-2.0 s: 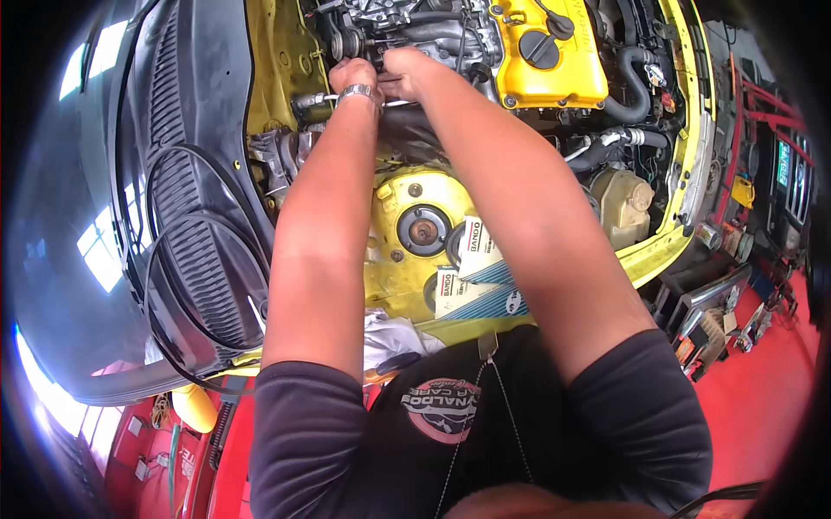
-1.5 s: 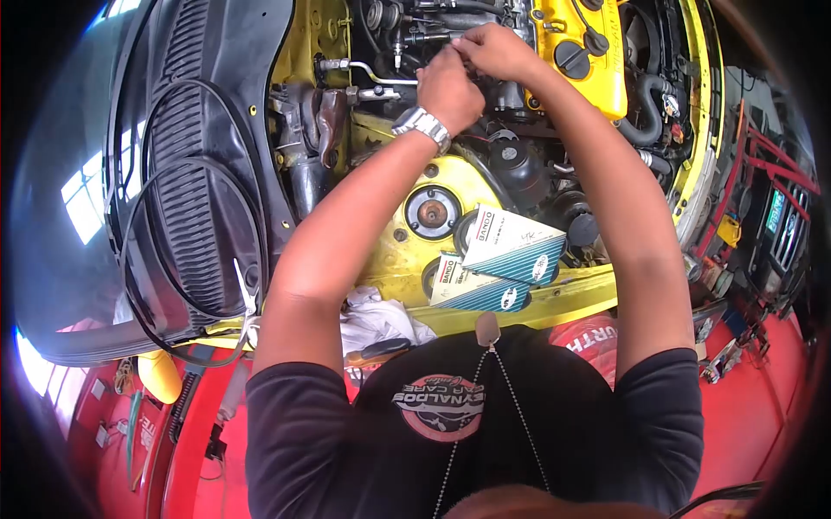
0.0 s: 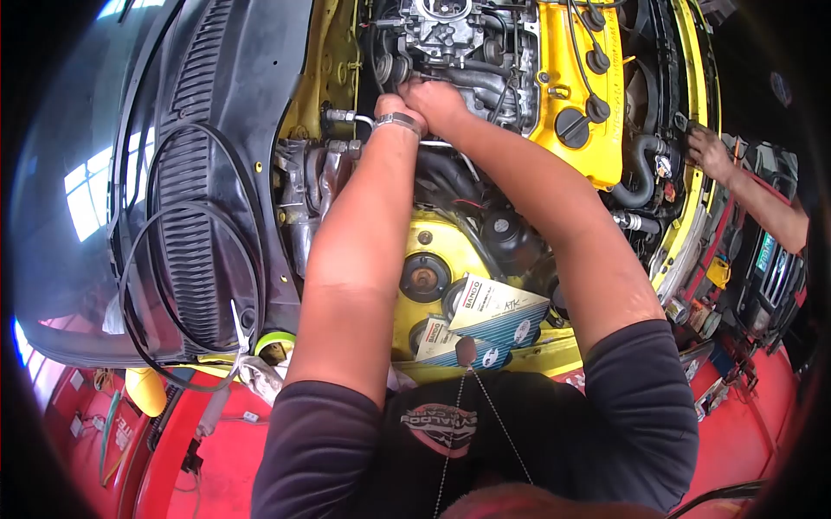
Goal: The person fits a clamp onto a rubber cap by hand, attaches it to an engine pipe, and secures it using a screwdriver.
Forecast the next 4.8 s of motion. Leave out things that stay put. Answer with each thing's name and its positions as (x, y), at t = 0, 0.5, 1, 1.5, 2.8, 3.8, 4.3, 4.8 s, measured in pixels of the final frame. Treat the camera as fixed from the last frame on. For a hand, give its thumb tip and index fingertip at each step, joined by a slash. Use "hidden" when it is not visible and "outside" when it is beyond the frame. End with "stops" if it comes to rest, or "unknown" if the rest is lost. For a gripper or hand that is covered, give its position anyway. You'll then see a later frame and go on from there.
left hand: (395, 84)/(407, 71) (398, 88)/(403, 76) (401, 83)/(406, 73) (401, 84)/(408, 73) (406, 86)/(418, 81) (419, 101)/(410, 102) (405, 88)/(406, 94) (412, 76)/(405, 93)
right hand: (415, 100)/(411, 89) (415, 99)/(406, 88) (417, 100)/(409, 88) (415, 101)/(405, 86) (414, 104)/(410, 89) (458, 114)/(447, 97) (421, 102)/(419, 91) (417, 101)/(421, 97)

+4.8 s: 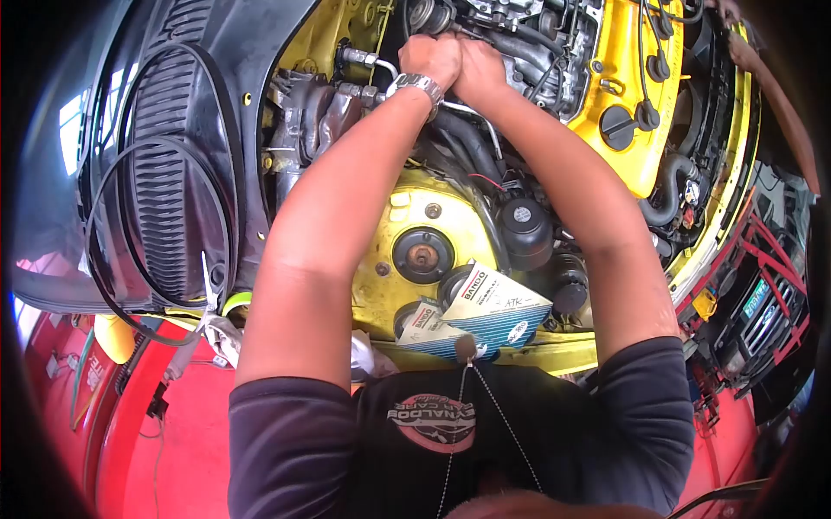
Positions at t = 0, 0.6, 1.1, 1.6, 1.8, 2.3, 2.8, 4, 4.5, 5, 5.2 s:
small metal hose clamp: hidden hidden hidden hidden (473, 56) hidden hidden hidden hidden (474, 53) (523, 97)
left hand: (451, 28)/(438, 46) (451, 32)/(430, 48) (453, 32)/(432, 49) (442, 37)/(419, 43) (447, 33)/(419, 45) (448, 35)/(436, 48) (436, 30)/(433, 29) (452, 28)/(443, 31) (439, 21)/(438, 27) (439, 42)/(428, 37) (441, 47)/(427, 47)
right hand: (450, 57)/(454, 54) (453, 57)/(454, 48) (456, 50)/(455, 56) (472, 65)/(468, 55) (498, 67)/(495, 61) (480, 83)/(486, 73) (457, 62)/(463, 61) (456, 48)/(459, 46) (454, 48)/(457, 45) (497, 79)/(498, 68) (535, 107)/(538, 92)

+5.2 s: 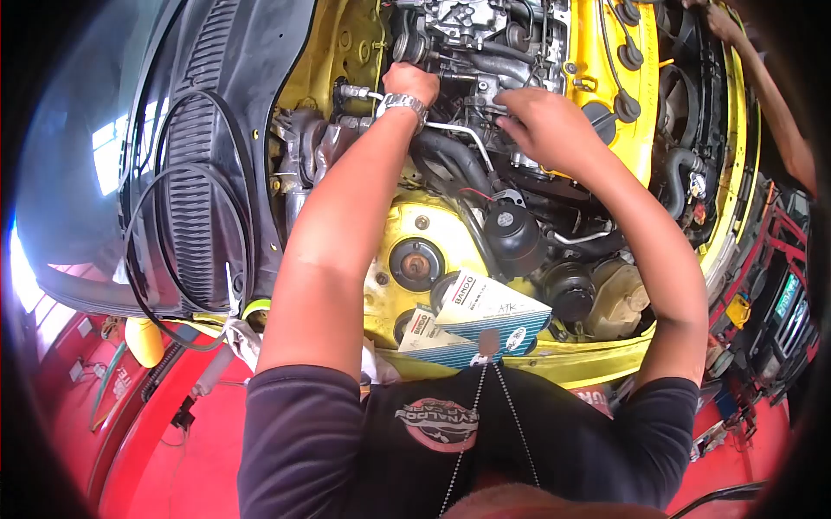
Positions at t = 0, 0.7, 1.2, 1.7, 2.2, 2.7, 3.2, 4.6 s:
left hand: (427, 75)/(417, 76) (424, 75)/(427, 69) (448, 73)/(435, 67) (439, 75)/(434, 67) (423, 73)/(428, 70) (430, 78)/(423, 82) (425, 84)/(406, 79) (424, 55)/(409, 66)
right hand: (506, 117)/(509, 102) (435, 102)/(436, 91) (434, 93)/(428, 85) (434, 92)/(430, 81) (431, 86)/(419, 81) (436, 78)/(427, 71) (436, 74)/(429, 71) (424, 54)/(410, 57)

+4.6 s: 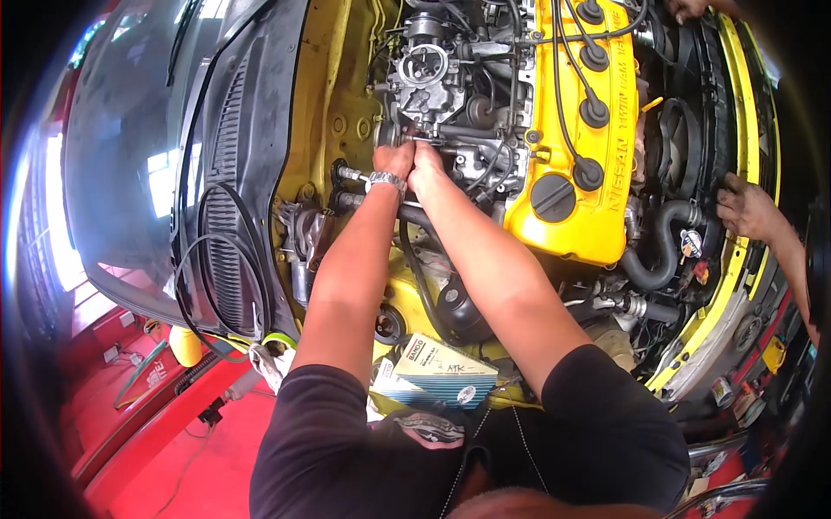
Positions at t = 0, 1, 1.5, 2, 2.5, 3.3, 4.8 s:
left hand: (412, 130)/(404, 138) (420, 131)/(402, 148) (423, 131)/(411, 143) (406, 144)/(408, 146) (302, 181)/(260, 149) unknown
right hand: (413, 128)/(402, 131) (416, 132)/(408, 135) (418, 132)/(406, 135) (410, 137)/(399, 137) (396, 196)/(410, 180) outside (486, 439)/(481, 398)

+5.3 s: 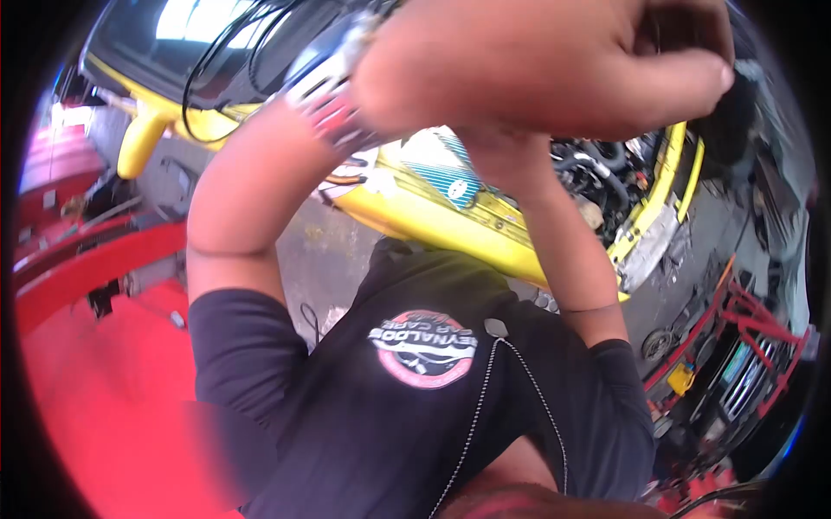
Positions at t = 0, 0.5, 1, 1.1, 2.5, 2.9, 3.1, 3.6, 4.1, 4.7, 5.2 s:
black and yellow screwdriver: hidden hidden hidden hidden hidden (675, 284) (675, 284) (670, 272) (663, 294) (675, 313) (702, 368)
left hand: (663, 107)/(692, 88) (650, 428)/(669, 424) (653, 480)/(650, 483) (646, 483)/(646, 488) (697, 263)/(693, 249) (660, 313)/(654, 313) (657, 311)/(653, 311) (664, 302)/(659, 302) (648, 327)/(642, 328) (593, 361)/(589, 362) (557, 404)/(547, 397)
right hand: (430, 112)/(429, 87) (541, 353)/(557, 319) (611, 441)/(644, 418) (627, 450)/(653, 431) (726, 320)/(716, 313) (674, 287)/(672, 289) (668, 276)/(669, 276) (669, 273)/(670, 273) (661, 296)/(662, 295) (696, 308)/(697, 307) (673, 347)/(666, 343)

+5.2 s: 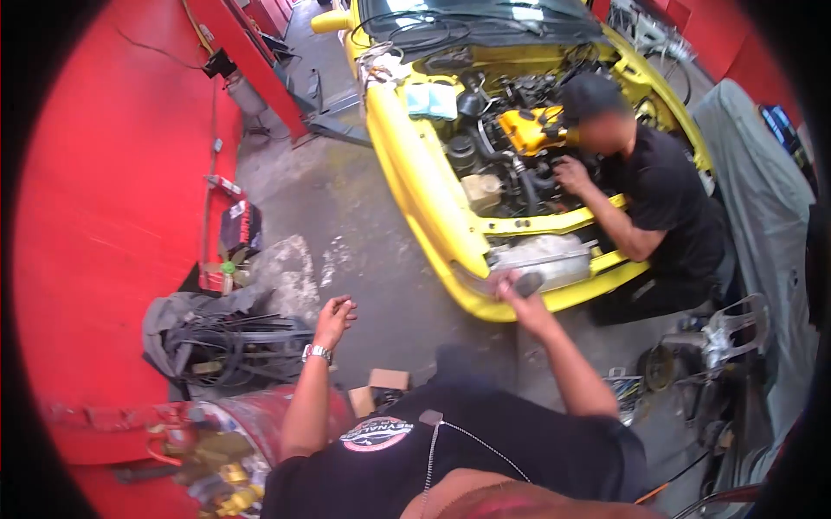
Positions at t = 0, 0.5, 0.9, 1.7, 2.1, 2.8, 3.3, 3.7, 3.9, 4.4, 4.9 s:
black and yellow screwdriver: (526, 284) (441, 75) (460, 73) (483, 54) (494, 63) (485, 64) (481, 68) stops
left hand: (348, 299)/(348, 295) (283, 164)/(286, 166) (375, 53)/(379, 56) (506, 93)/(506, 99) (500, 94)/(501, 96) (504, 100)/(504, 104) (503, 109)/(503, 113) (503, 100)/(504, 104) (502, 101)/(503, 104) (504, 108)/(503, 109) (500, 95)/(498, 99)
right hand: (500, 281)/(495, 282) (457, 105)/(462, 98) (476, 93)/(486, 95) (488, 72)/(496, 75) (499, 83)/(504, 89) (483, 81)/(482, 89) (479, 84)/(486, 91) (479, 83)/(487, 90) (486, 80)/(484, 82) (482, 83)/(487, 91) (486, 85)/(488, 84)

